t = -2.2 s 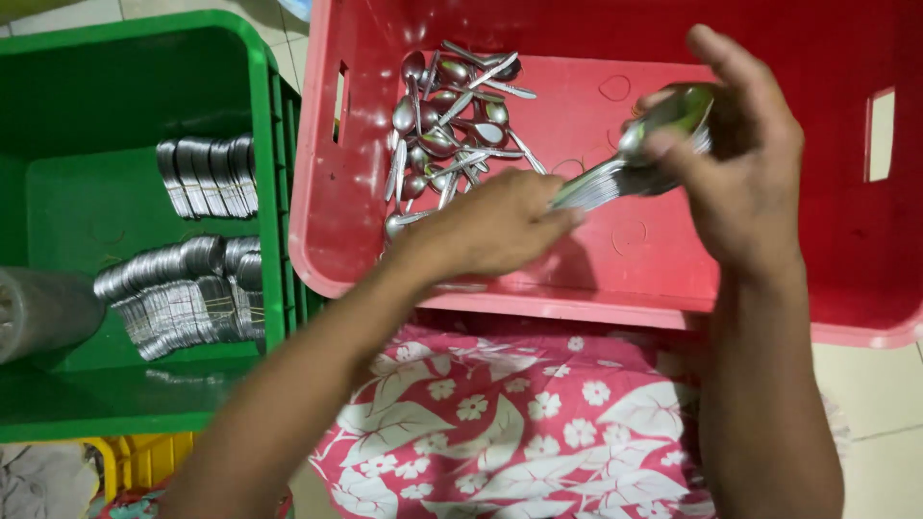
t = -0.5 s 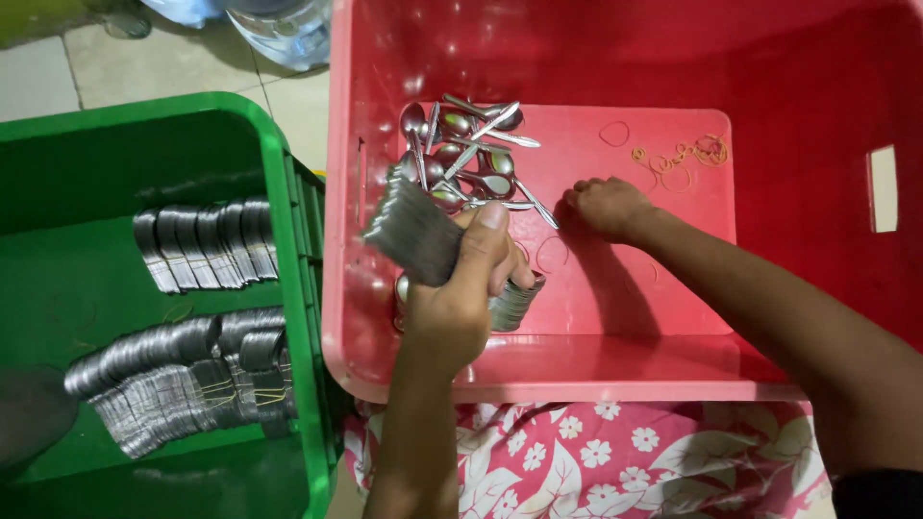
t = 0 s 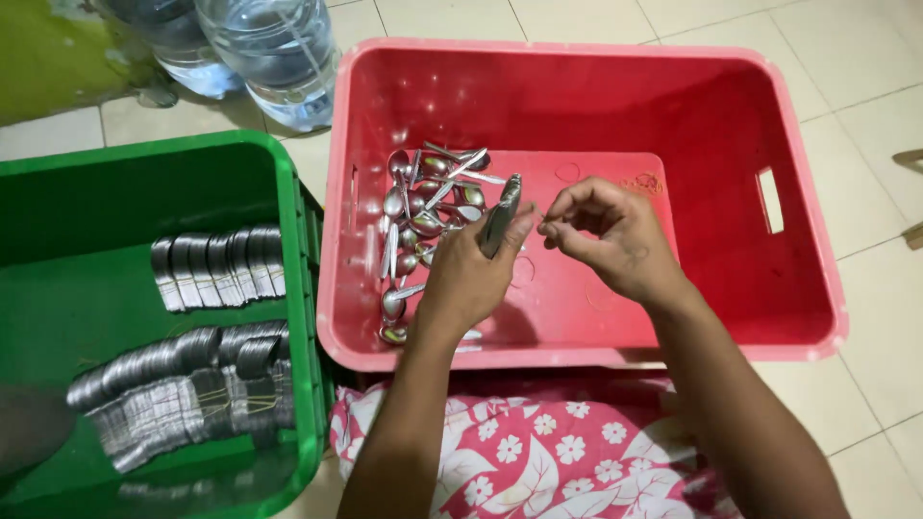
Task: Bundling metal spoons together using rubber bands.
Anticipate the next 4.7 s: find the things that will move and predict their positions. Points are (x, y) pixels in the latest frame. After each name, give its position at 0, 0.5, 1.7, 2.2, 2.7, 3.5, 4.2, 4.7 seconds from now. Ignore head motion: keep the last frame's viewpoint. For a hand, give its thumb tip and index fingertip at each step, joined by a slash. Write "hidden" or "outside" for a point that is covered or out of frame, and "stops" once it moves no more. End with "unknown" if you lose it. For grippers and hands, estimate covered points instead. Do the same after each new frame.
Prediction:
thick stack of metal spoons: (498, 223) (538, 244) (580, 291) (584, 292) (499, 214) (408, 190) (575, 305) (498, 220)
yellow-green rubber band: (525, 239) (582, 216) (578, 252) (588, 250) (546, 253) (435, 239) (550, 275) (505, 254)
left hand: (535, 219)/(507, 261) (573, 252)/(552, 277) (594, 313)/(577, 307) (572, 332)/(566, 322) (529, 282)/(531, 266) (451, 246)/(431, 228) (556, 338)/(538, 330) (518, 277)/(516, 258)
right hand: (549, 231)/(552, 212) (591, 227)/(600, 222) (575, 228)/(620, 239) (637, 253)/(630, 224) (738, 226)/(808, 172) (610, 346)/(616, 353) (572, 248)/(541, 216) (679, 357)/(653, 384)

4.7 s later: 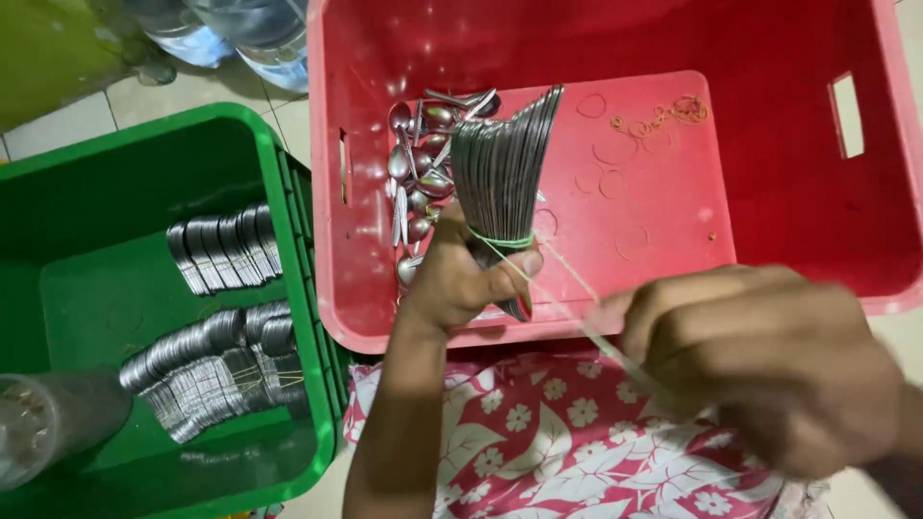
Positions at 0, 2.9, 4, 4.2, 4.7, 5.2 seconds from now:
thick stack of metal spoons: (502, 199) hidden (204, 371) stops
left hand: (527, 265)/(525, 242) (162, 374)/(157, 366) (377, 403)/(377, 390) (387, 276)/(390, 255) (296, 239)/(290, 224) (304, 244)/(306, 230)
right hand: (723, 375)/(689, 406) (675, 171)/(674, 170) (621, 185)/(619, 186) (598, 226)/(601, 224) (439, 196)/(430, 188) (432, 180)/(419, 159)

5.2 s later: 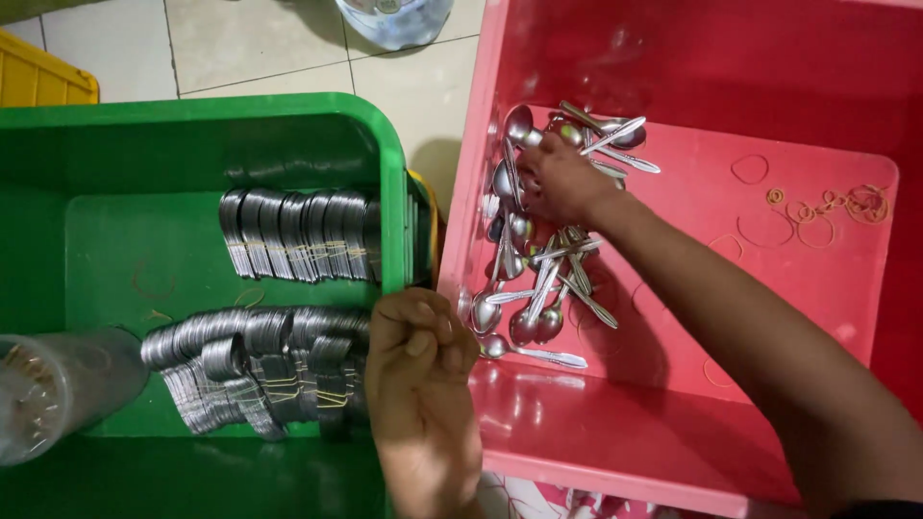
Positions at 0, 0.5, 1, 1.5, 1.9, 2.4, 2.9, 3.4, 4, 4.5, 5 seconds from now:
small bunch of metal spoons: hidden hidden hidden (781, 264) (891, 305) (875, 286) (878, 267) outside (914, 247) (833, 241) (821, 244)
left hand: (427, 343)/(430, 317) (442, 346)/(439, 324) (455, 341)/(452, 319) (590, 216)/(591, 204) (478, 198)/(503, 164) (499, 202)/(504, 186) (675, 247)/(668, 228) (588, 204)/(597, 172) (593, 186)/(571, 165) (609, 180)/(601, 169) (666, 208)/(671, 194)
right hand: (534, 194)/(522, 162) (562, 164)/(556, 152) (502, 179)/(515, 176) (771, 212)/(731, 196) (872, 246)/(837, 229) (886, 207)/(824, 201) (856, 219)/(848, 178) outside (909, 183)/(886, 165) (837, 174)/(801, 196) (792, 204)/(772, 205)

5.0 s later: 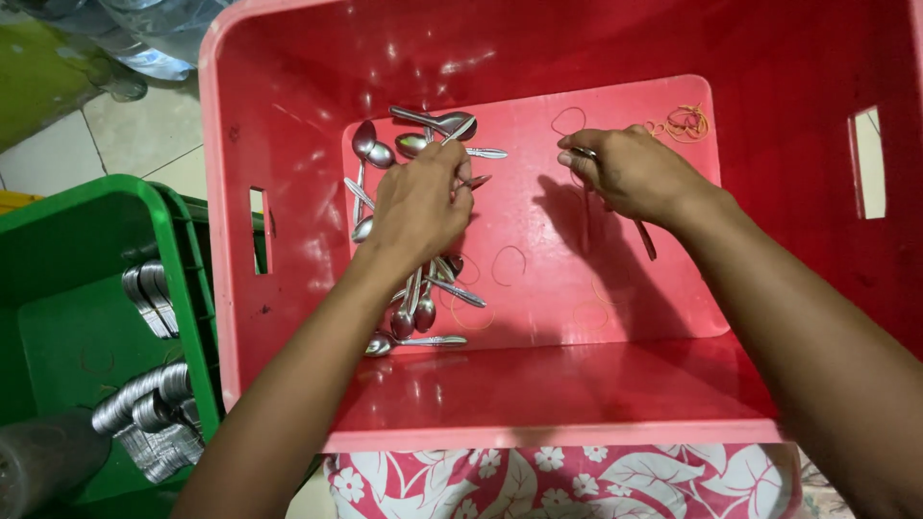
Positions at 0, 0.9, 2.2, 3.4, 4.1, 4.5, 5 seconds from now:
small bunch of metal spoons: (613, 187) (601, 170) (645, 129) (598, 154) (612, 144) (631, 143) (605, 183)
short metal soup spoon: (441, 123) (441, 123) (424, 113) (438, 139) stops
left hand: (461, 192)/(460, 179) (543, 105)/(559, 103) (462, 136)/(463, 123) (502, 186)/(509, 192) (433, 166)/(426, 171) (460, 220)/(466, 187) (584, 180)/(589, 166)
right hand: (569, 158)/(567, 162) (575, 120)/(548, 98) (643, 72)/(638, 48) (578, 175)/(551, 132) (611, 156)/(580, 140) (612, 145)/(581, 116) (618, 80)/(612, 85)

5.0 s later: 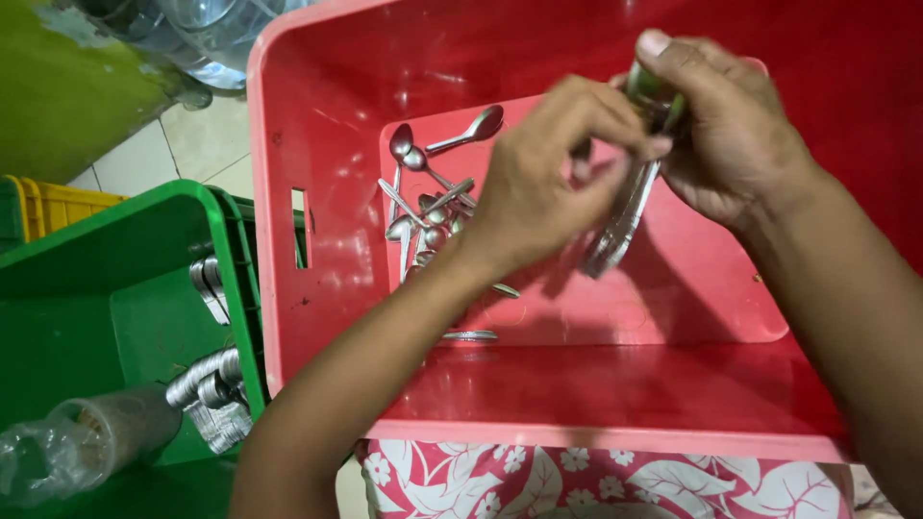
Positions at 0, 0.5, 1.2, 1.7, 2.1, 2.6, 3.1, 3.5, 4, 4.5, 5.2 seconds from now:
small bunch of metal spoons: (645, 159) (708, 142) (694, 136) (725, 134) (683, 130) (563, 239) (699, 130) (653, 188) (679, 151) (719, 150) (714, 165)
left hand: (622, 156)/(626, 140) (466, 190)/(462, 173) (547, 142)/(552, 118) (554, 200)/(561, 172) (497, 222)/(499, 209) (561, 186)/(603, 160) (472, 167)/(463, 143) (557, 100)/(538, 89) (519, 80)/(489, 46) (595, 233)/(595, 242) (455, 169)/(454, 168)
right hand: (658, 53)/(652, 58) (724, 39)/(726, 24) (748, 33)/(741, 40) (789, 71)/(778, 58) (626, 147)/(633, 117) (569, 238)/(551, 216) (668, 120)/(647, 99) (676, 74)/(658, 107) (635, 109)/(640, 69) (801, 106)/(776, 73) (655, 125)/(680, 115)

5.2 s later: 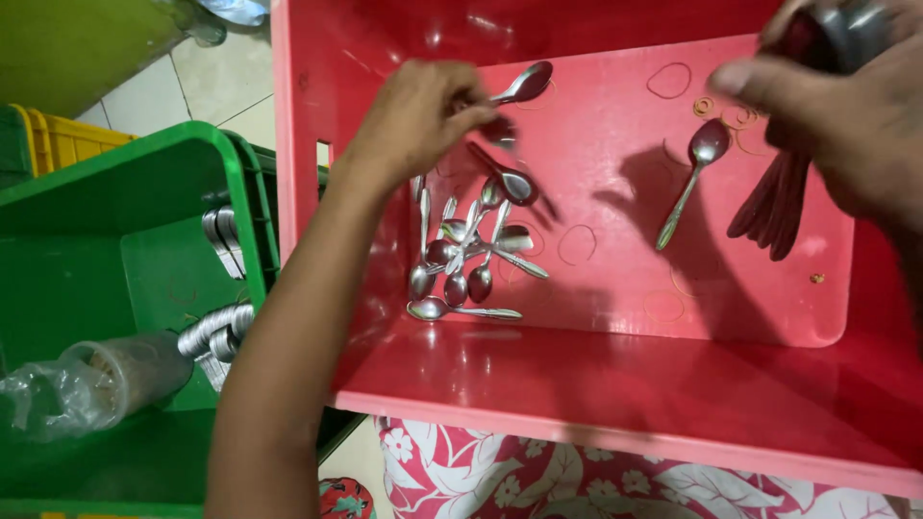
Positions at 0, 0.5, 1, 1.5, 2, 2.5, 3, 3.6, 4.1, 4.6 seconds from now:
small bunch of metal spoons: (800, 130) (731, 165) (746, 142) (757, 136) (725, 146) (750, 142) (611, 197) (681, 167) (728, 145) (758, 132)
left hand: (488, 122)/(487, 120) (500, 159)/(502, 175) (535, 123)/(517, 126) (533, 195)/(549, 169) (588, 146)/(587, 138) (475, 237)/(475, 213) (574, 170)/(615, 121) (525, 203)/(510, 207) (626, 152)/(612, 157) (526, 230)/(532, 193)
right hand: (734, 78)/(767, 67) (730, 123)/(713, 83) (679, 135)/(704, 89) (747, 80)/(743, 19) (643, 174)/(677, 117) (719, 123)/(691, 74) (603, 213)/(594, 179) (639, 188)/(639, 160) (778, 6)/(769, 3) (825, 32)/(799, 16)

